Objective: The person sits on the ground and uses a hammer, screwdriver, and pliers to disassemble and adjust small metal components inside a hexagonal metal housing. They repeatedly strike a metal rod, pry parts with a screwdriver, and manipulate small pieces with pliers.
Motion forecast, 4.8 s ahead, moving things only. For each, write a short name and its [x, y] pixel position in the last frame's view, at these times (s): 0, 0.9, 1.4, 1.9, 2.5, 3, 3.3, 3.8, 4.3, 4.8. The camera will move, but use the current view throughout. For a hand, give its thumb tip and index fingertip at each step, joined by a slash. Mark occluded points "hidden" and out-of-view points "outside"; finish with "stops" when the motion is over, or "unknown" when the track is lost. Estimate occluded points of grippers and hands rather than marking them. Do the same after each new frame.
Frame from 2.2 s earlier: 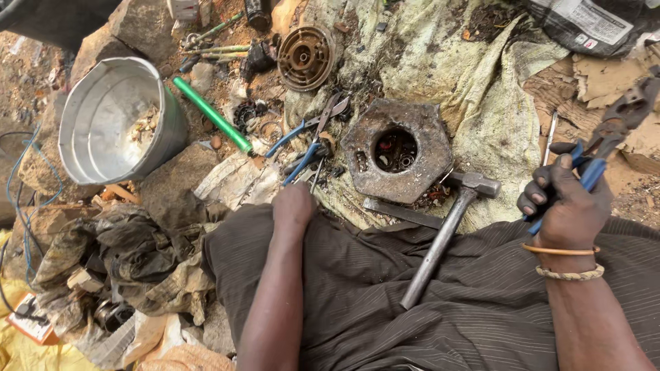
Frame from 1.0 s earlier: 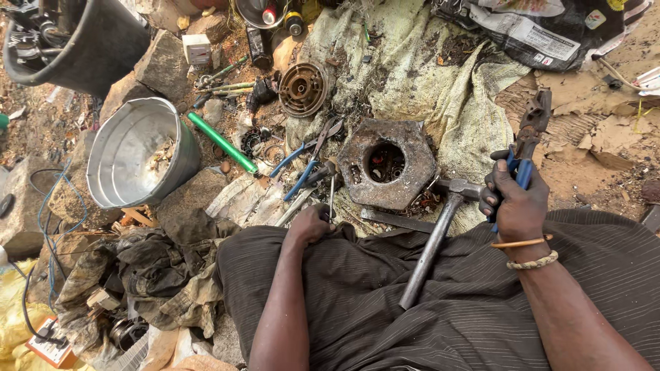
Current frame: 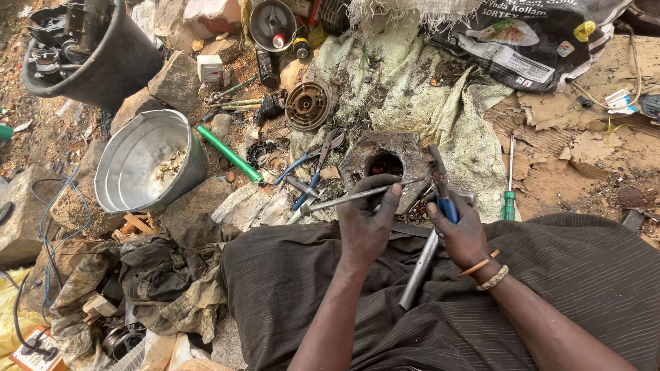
blue-handled combination pliers: [441, 188] [429, 198] [420, 195] [406, 232] [443, 203] [442, 187] [408, 237] [458, 206] [415, 220] [433, 199]
thin metal rod with socket end: [361, 195] [426, 231] [416, 214] [343, 165] [410, 218] [425, 199] [347, 155] [420, 223] [392, 240] [435, 234]
left hand: [397, 189]/[393, 180] [422, 205]/[422, 189] [446, 219]/[442, 206] [313, 94]/[340, 103] [400, 219]/[413, 251] [456, 243]/[437, 236] [329, 67]/[324, 109] [402, 231]/[409, 234] [465, 320]/[488, 302] [489, 336]/[506, 328]
right hand: [428, 207]/[432, 201] [424, 227]/[429, 207] [409, 228]/[420, 215] [405, 244]/[409, 231] [427, 219]/[431, 206] [427, 215]/[432, 201] [400, 253]/[404, 237] [438, 213]/[442, 202] [414, 229]/[418, 211] [420, 222]/[426, 207]

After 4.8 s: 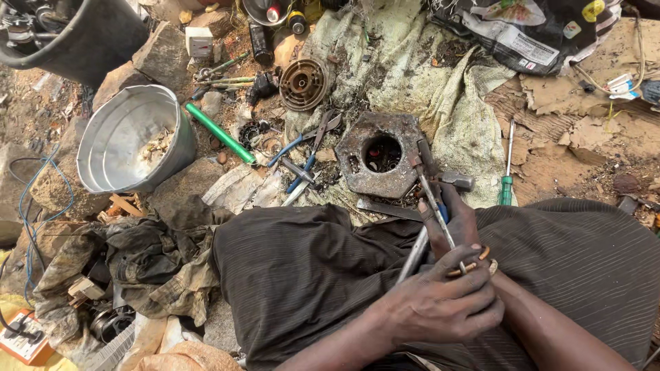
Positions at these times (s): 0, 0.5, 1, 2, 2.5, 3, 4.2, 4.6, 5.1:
blue-handled combination pliers: [433, 181] [430, 201] [445, 199] [479, 166] [451, 177] [420, 192] stops
thin metal rod with socket end: [438, 214] [375, 141] [403, 197] [425, 211] [414, 215] [397, 206] [403, 222] [404, 227] [410, 230]
left hand: [488, 316]/[506, 308] [335, 61]/[357, 67] [393, 194]/[402, 215] [390, 232]/[405, 253] [417, 219]/[411, 215] [401, 215]/[396, 210] [402, 217]/[403, 216] [404, 219]/[404, 220] [412, 223]/[409, 222]
right hand: [420, 204]/[425, 189] [417, 222]/[419, 208] [424, 211]/[428, 194] [459, 181]/[447, 174] [430, 198]/[426, 192] [415, 210]/[420, 188] [409, 213]/[420, 180] [412, 213]/[418, 176] [414, 213]/[421, 172]

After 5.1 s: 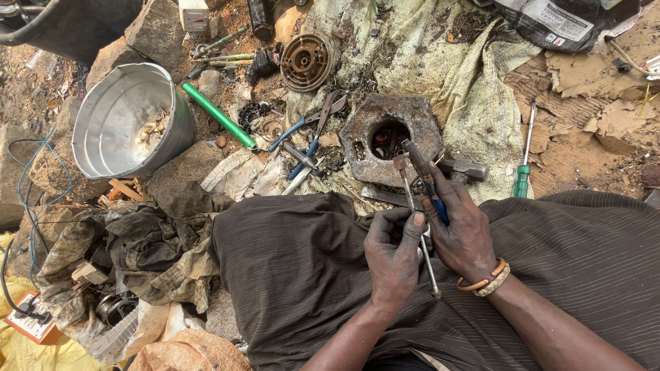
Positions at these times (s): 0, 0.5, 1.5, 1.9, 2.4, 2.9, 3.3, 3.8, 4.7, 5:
blue-handled combination pliers: [428, 184] [427, 184] [425, 182] [421, 183] [423, 209] [469, 182] [466, 155] [445, 229] [429, 240] [464, 191]
thin metal rod with socket end: [417, 227] [419, 225] [416, 227] [434, 229] [337, 124] [427, 191] [468, 207] [393, 184] [366, 165] [416, 206]
left hand: [420, 220]/[416, 217] [423, 217]/[416, 214] [417, 216]/[407, 209] [437, 257]/[445, 236] [366, 133]/[368, 134] [413, 199]/[417, 216] [510, 307]/[503, 272] [381, 145]/[386, 158] [339, 87]/[352, 105] [394, 227]/[399, 228]
right hand: [422, 207]/[431, 163] [423, 209]/[433, 164] [418, 215]/[429, 186] [419, 215]/[425, 201] [406, 224]/[423, 220] [432, 200]/[443, 194] [439, 177]/[457, 174] [413, 231]/[426, 224] [403, 239]/[409, 224] [426, 207]/[439, 196]

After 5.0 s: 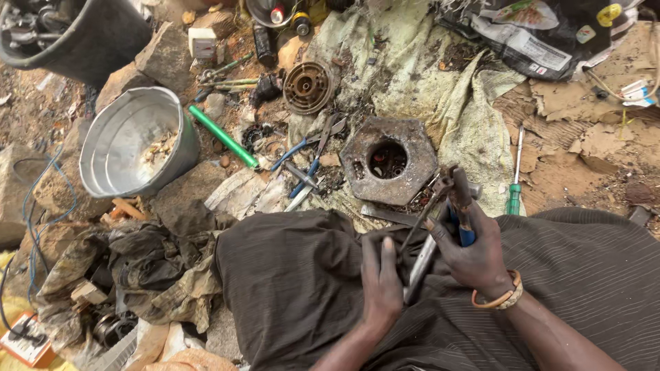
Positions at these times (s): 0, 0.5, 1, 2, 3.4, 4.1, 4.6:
blue-handled combination pliers: [462, 209] [431, 249] [465, 215] [465, 198] [473, 175] [421, 179] [421, 179]
steel-handled hammer: [429, 245] [429, 245] [429, 245] [429, 245] [429, 245] [440, 223] [338, 210]
thin metal rod with socket end: [417, 224] [424, 236] [432, 250] [448, 247] [361, 229] [363, 226] [360, 196]
left hand: [396, 244]/[401, 246] [388, 207]/[384, 190] [424, 266]/[423, 256] [437, 286]/[439, 288] [351, 196]/[343, 184] [355, 198]/[344, 184] [363, 196]/[349, 184]
right hand: [426, 225]/[438, 214] [412, 243]/[419, 230] [432, 222]/[441, 213] [432, 214]/[448, 197] [483, 185]/[510, 172] [451, 213]/[459, 209] [381, 224]/[396, 192]

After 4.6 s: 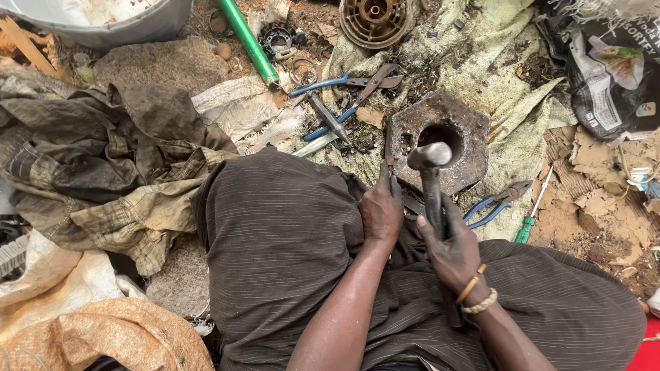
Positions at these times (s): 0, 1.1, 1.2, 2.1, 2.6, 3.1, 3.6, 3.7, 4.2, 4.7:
steel-handled hammer: [434, 206] [435, 196] [455, 197] [449, 196] [461, 199] [476, 198] [465, 196] [429, 201] [427, 201] [453, 199]
right hand: [423, 221]/[445, 192] [428, 207]/[447, 181] [442, 212]/[463, 186] [440, 212]/[455, 187] [447, 217]/[469, 189] [451, 216]/[473, 191] [442, 217]/[463, 190] [425, 208]/[443, 184] [421, 205]/[438, 181] [447, 205]/[455, 188]

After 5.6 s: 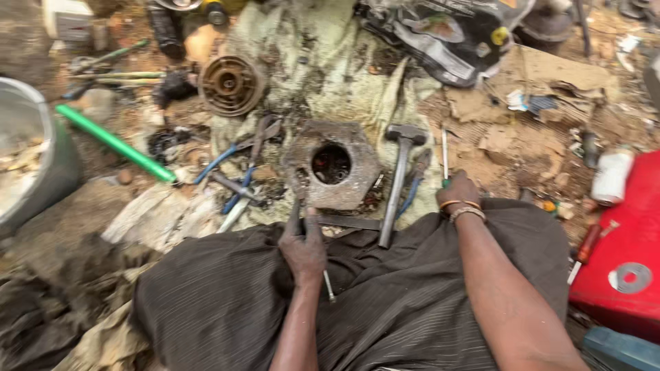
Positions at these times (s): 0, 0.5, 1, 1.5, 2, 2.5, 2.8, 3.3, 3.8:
blue-handled combination pliers: [416, 179] [416, 179] [416, 179] [416, 179] [416, 179] [439, 160] [432, 165] [353, 225] [357, 222]
thin metal rod with socket end: [313, 243] [329, 250] [309, 258] [302, 260] [268, 256] [315, 262] [337, 269] [335, 257] [345, 264]
green-handled screwdriver: [445, 173] [422, 174] [478, 172] [476, 177] [463, 170] [480, 186] stops
left hand: [312, 208]/[298, 194] [331, 216]/[315, 193] [307, 224]/[292, 205] [299, 224]/[285, 204] [250, 224]/[248, 208] [317, 227]/[302, 199] [338, 230]/[317, 200] [341, 232]/[316, 204] [349, 231]/[326, 204]
right hand: [445, 190]/[459, 177] [412, 179]/[411, 181] [457, 170]/[460, 163] [462, 179]/[463, 169] [431, 179]/[445, 174] [435, 178]/[447, 166] [404, 189]/[414, 155] [349, 251]/[350, 205] [351, 245]/[364, 205]

